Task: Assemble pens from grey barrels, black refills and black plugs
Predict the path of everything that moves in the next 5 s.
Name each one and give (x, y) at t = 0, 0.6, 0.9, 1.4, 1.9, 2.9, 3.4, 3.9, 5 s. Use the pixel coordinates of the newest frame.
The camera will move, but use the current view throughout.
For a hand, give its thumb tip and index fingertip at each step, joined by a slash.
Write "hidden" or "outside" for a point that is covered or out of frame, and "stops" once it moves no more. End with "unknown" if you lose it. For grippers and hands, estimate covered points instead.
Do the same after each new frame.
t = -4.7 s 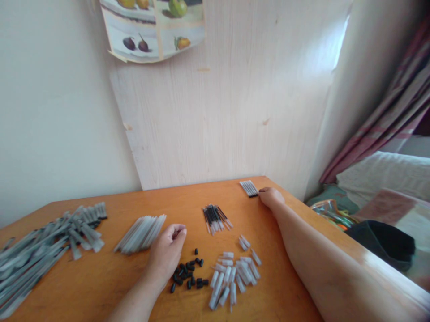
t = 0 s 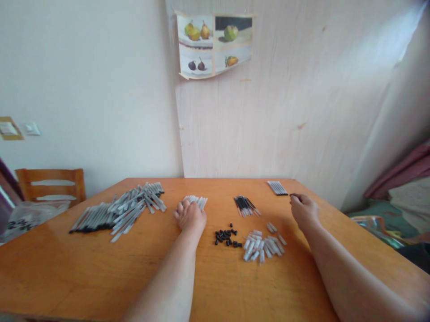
translucent grey pen barrel: (204, 203) (206, 206) (209, 203) (231, 203) (239, 209) (218, 205) (218, 205) (218, 206) (217, 197)
thin black pen refill: hidden hidden hidden hidden hidden (252, 205) (252, 206) (253, 205) (256, 194)
left hand: (201, 210)/(198, 210) (203, 211)/(201, 210) (204, 210)/(202, 209) (224, 208)/(223, 209) (232, 208)/(230, 208) (220, 197)/(221, 201) (221, 198)/(221, 202) (221, 199)/(221, 203) (222, 201)/(223, 200)
right hand: (293, 197)/(291, 196) (293, 197)/(290, 195) (292, 196)/(289, 194) (268, 200)/(264, 196) (253, 210)/(248, 207) (257, 211)/(261, 214) (262, 213)/(263, 215) (263, 210)/(264, 215) (267, 197)/(266, 198)

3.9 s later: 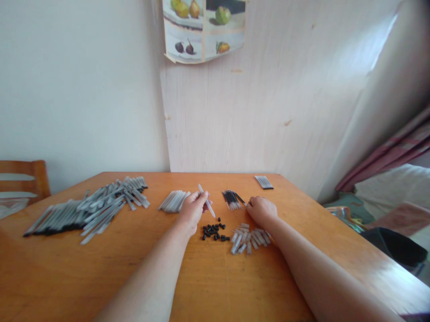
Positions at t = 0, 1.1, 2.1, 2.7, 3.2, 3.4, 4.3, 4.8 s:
translucent grey pen barrel: (206, 200) (204, 192) (211, 204) (216, 209) (216, 209) (217, 208) (214, 206) (214, 206)
thin black pen refill: (241, 199) (244, 188) (246, 196) (234, 204) (225, 207) hidden hidden hidden
left hand: (209, 193)/(209, 198) (210, 196)/(211, 194) (213, 208)/(218, 207) (216, 212)/(221, 213) (218, 213)/(224, 213) (218, 212)/(223, 212) (214, 209)/(219, 209) (214, 209)/(219, 209)
right hand: (251, 204)/(251, 208) (255, 191)/(254, 192) (257, 191)/(259, 189) (253, 194)/(254, 191) (241, 199)/(241, 202) (245, 199)/(245, 202) (227, 225)/(228, 224) (230, 229)/(228, 227)

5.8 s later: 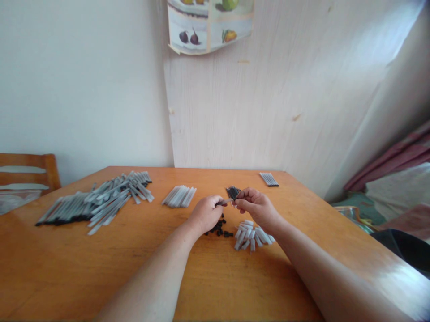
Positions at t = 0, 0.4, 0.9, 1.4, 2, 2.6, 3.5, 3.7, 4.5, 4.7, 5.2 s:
left hand: (221, 207)/(227, 207) (221, 208)/(228, 208) (222, 209)/(228, 209) (222, 209)/(229, 209) (223, 210)/(229, 211) (223, 210)/(230, 210) (223, 211)/(230, 211) (223, 210)/(230, 209) (231, 207)/(230, 214) (233, 207)/(231, 214) (234, 205)/(235, 213)
right hand: (237, 202)/(239, 199) (236, 202)/(239, 200) (235, 202)/(237, 201) (234, 203)/(235, 202) (237, 199)/(238, 210) (237, 201)/(239, 210) (236, 202)/(239, 211) (238, 202)/(239, 209) (240, 200)/(242, 207) (240, 198)/(242, 206) (242, 195)/(241, 200)

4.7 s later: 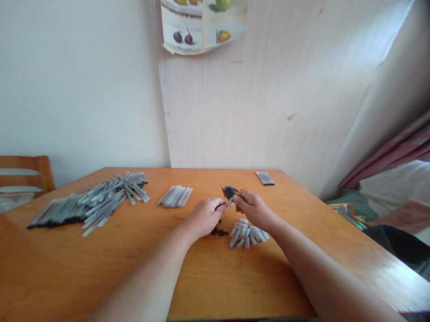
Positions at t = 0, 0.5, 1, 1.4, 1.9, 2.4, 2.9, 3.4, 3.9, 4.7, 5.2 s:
translucent grey pen barrel: (220, 205) (222, 205) (224, 206) (224, 206) (225, 206) (225, 206) (226, 207) (227, 202) (221, 193) (214, 191) (206, 188)
small black plug: (233, 198) (233, 196) (236, 194) (237, 192) (238, 193) (239, 192) (239, 192) (238, 190) (226, 179) (217, 173) (195, 173)
translucent pen cap: hidden hidden hidden hidden hidden hidden hidden (258, 216) (258, 216) (255, 215) (230, 208)
left hand: (227, 207)/(226, 213) (228, 204)/(230, 212) (229, 207)/(229, 213) (227, 203)/(229, 211) (229, 207)/(227, 214) (226, 204)/(229, 211) (229, 208)/(228, 215) (229, 206)/(227, 213) (221, 197)/(221, 203) (219, 193)/(218, 197) (213, 189)/(210, 192)
right hand: (234, 197)/(237, 205) (236, 194)/(236, 199) (238, 192)/(240, 198) (240, 191)/(241, 197) (241, 191)/(242, 198) (241, 190)/(242, 196) (241, 191)/(243, 197) (244, 190)/(245, 196) (258, 211)/(259, 212) (254, 213)/(256, 214) (230, 211)/(230, 211)

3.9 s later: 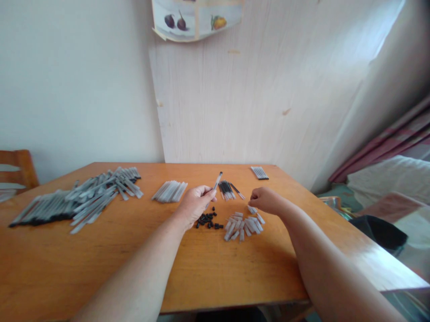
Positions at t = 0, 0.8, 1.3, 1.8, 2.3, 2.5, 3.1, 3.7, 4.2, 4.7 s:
translucent grey pen barrel: (216, 187) (209, 186) (201, 183) (202, 183) (205, 185) (205, 186) (204, 186) (204, 187) (205, 186) (206, 184)
small black plug: (221, 174) (212, 168) (190, 168) (190, 170) (192, 172) (193, 172) (191, 174) (189, 176) (190, 175) (194, 170)
translucent pen cap: (252, 210) (249, 208) (225, 201) (219, 205) (220, 202) (220, 201) (219, 200) stops
left hand: (216, 191)/(216, 197) (214, 187)/(213, 191) (208, 183)/(205, 186) (209, 184)/(207, 187) (212, 185)/(210, 188) (212, 186)/(211, 189) (212, 186)/(211, 190) (212, 186)/(210, 191) (213, 186)/(211, 190) (215, 186)/(214, 188)
right hand: (252, 204)/(253, 205) (249, 206)/(251, 208) (225, 205)/(225, 205) (219, 205)/(220, 209) (221, 203)/(220, 205) (221, 203)/(220, 204) stops

